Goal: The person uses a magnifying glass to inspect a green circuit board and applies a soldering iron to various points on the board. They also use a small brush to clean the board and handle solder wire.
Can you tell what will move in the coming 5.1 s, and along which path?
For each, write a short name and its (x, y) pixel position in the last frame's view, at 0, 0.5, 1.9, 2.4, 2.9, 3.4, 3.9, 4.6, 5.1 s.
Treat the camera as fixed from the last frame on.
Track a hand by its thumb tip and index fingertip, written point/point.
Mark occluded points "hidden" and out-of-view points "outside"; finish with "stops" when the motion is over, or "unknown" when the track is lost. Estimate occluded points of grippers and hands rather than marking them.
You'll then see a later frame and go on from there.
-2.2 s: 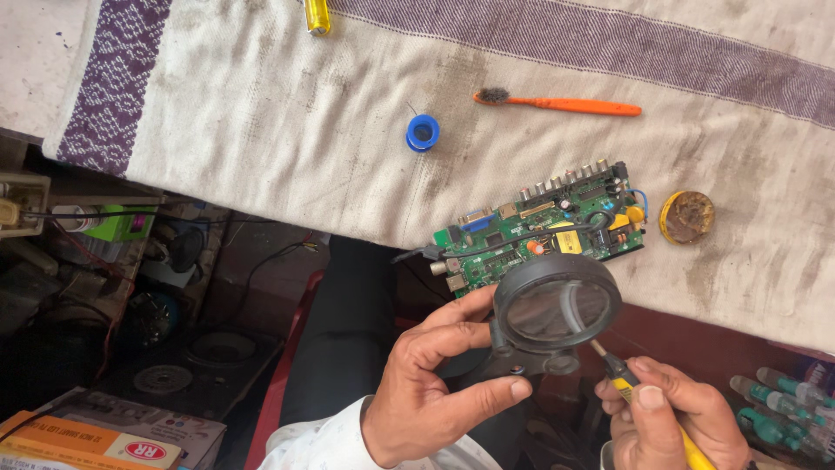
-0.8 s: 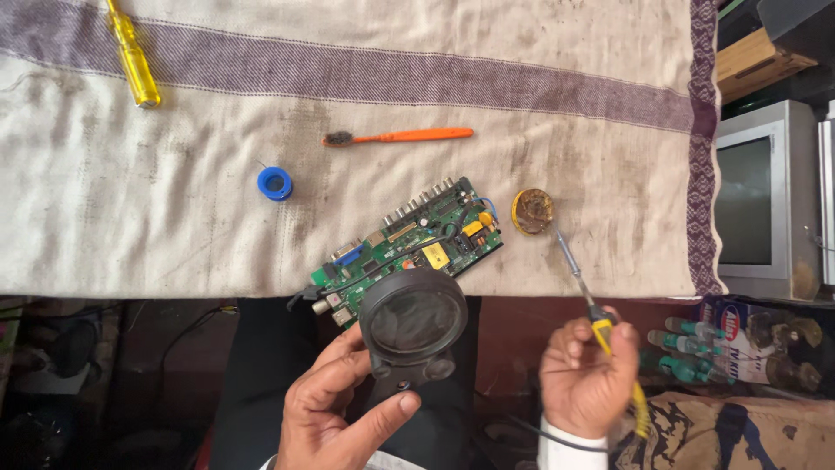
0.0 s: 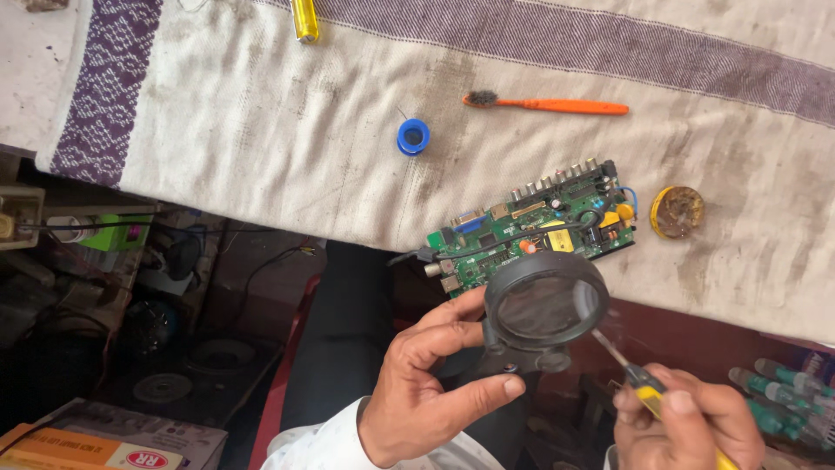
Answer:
yellow soldering iron: (647, 392) (626, 375) (626, 375) (629, 376) (645, 379) (700, 336) (691, 392) (629, 380) (630, 380)
right hand: (683, 399)/(674, 389) (656, 377)/(644, 381) (655, 375)/(647, 382) (659, 374)/(651, 380) (681, 381)/(666, 378) (742, 349)/(722, 330) (728, 401)/(703, 394) (662, 382)/(651, 387) (662, 382)/(652, 383)

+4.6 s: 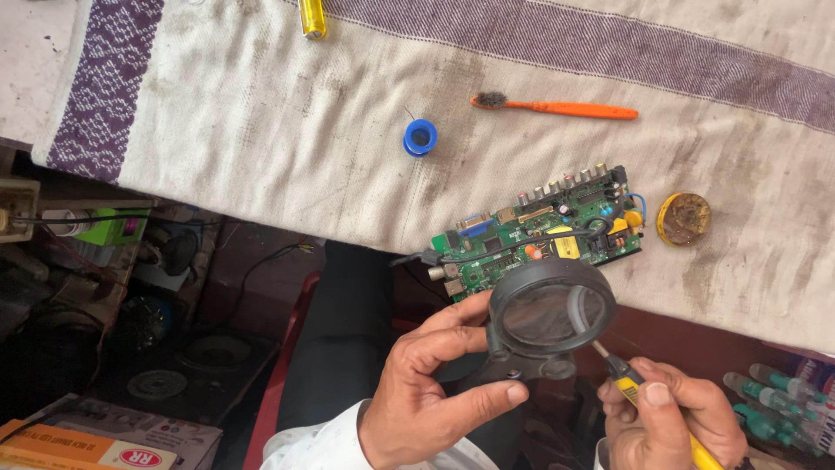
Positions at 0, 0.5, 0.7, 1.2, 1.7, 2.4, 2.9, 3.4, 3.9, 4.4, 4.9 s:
black magnifying glass: (534, 349) (534, 350) (535, 350) (536, 350) (520, 363) (105, 388) (59, 391) (143, 387) (463, 384) (514, 347) (520, 345)
yellow soldering iron: (626, 383) (627, 382) (629, 382) (638, 388) (687, 385) (377, 256) (53, 121) (10, 61) stops
orange toothbrush: (555, 107) (555, 107) (555, 107) (555, 107) (555, 107) (555, 107) (555, 107) (555, 107) (561, 121) (727, 165) (564, 306)
left hand: (516, 401)/(518, 351) (517, 403)/(514, 351) (517, 403)/(514, 352) (519, 404)/(512, 353) (500, 420)/(506, 366) (154, 417)/(118, 363) (88, 396)/(79, 391) (174, 405)/(168, 385) (437, 445)/(443, 383) (502, 398)/(498, 344) (508, 394)/(509, 342)
right hand: (659, 385)/(648, 389) (659, 385)/(649, 386) (663, 385)/(652, 386) (674, 393)/(662, 391) (718, 383)/(674, 384) (490, 442)/(500, 350) outside (206, 116)/(168, 77) (566, 121)/(576, 119) (691, 222)/(690, 220) (563, 329)/(569, 305)

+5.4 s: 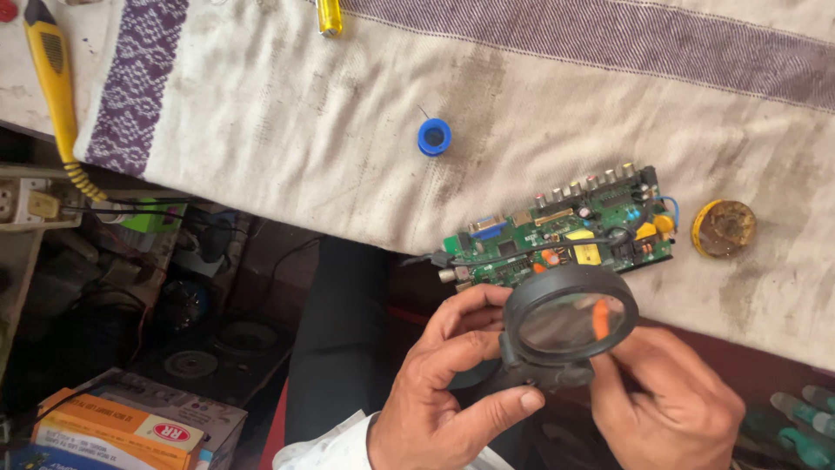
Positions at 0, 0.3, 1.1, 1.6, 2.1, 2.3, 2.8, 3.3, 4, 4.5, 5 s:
black magnifying glass: (548, 359) (543, 357) (509, 365) (592, 416) (584, 412) (574, 413) (570, 406) (557, 409) stops
orange toothbrush: (601, 317) (674, 325) (722, 249) outside (823, 322) (820, 322) (809, 315) (801, 322) (793, 323) stops
green circuit board with black cable: (561, 235) (555, 235) (558, 246) (648, 277) (628, 277) (624, 282) (620, 282) (613, 283) stops
left hand: (536, 410)/(534, 349) (529, 411)/(526, 357) (502, 423)/(503, 360) (568, 464)/(576, 404) (547, 450)/(566, 404) (549, 449)/(564, 406) (538, 440)/(557, 401) (529, 443)/(545, 400) (521, 442)/(545, 401) (524, 442)/(543, 401) (527, 446)/(541, 404)
right hand: (587, 331)/(595, 312) (666, 338)/(675, 320) (637, 268)/(678, 205) (742, 278)/(784, 222) (730, 282)/(767, 226) (725, 287)/(762, 232) (720, 285)/(755, 233) (719, 290)/(754, 237) (708, 288)/(744, 237) (705, 286)/(737, 238) (707, 287)/(744, 237)

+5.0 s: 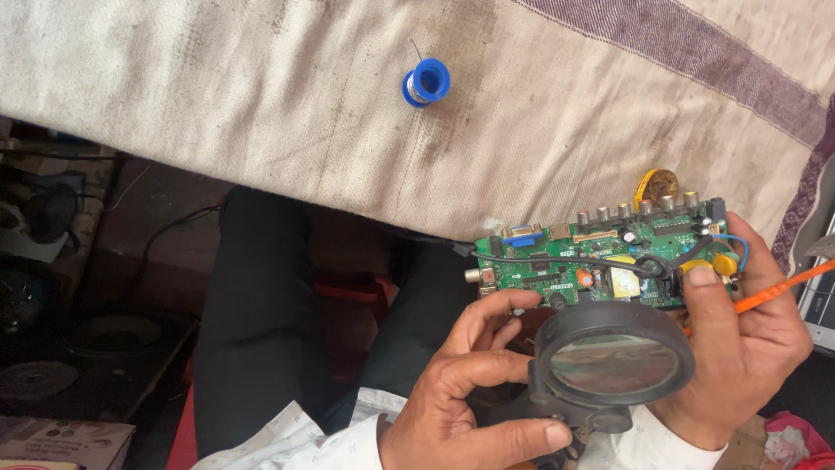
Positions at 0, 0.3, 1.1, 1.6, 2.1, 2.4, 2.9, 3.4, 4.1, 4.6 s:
black magnifying glass: (584, 399) (584, 399) (586, 403) (586, 399) (615, 445) outside (257, 404) (297, 331) hidden hidden
orange toothbrush: (770, 292) (770, 293) (775, 293) (771, 287) (818, 315) outside outside outside (769, 198) (812, 127)
green circuit board with black cable: (604, 262) (605, 261) (605, 261) (603, 258) (629, 278) (741, 249) (662, 64) outside (574, 93) (574, 97)
left hand: (562, 445)/(559, 394) (561, 445)/(558, 392) (555, 448)/(560, 394) (557, 445)/(560, 394) outside/(566, 430) outside outside/(314, 402) (336, 395)/(356, 348) unknown
right hand: (698, 263)/(726, 216) (700, 264)/(728, 217) (704, 266)/(734, 219) (700, 263)/(732, 214) (745, 287)/(743, 233) outside outside outside (732, 189)/(720, 177) (804, 136)/(817, 117)

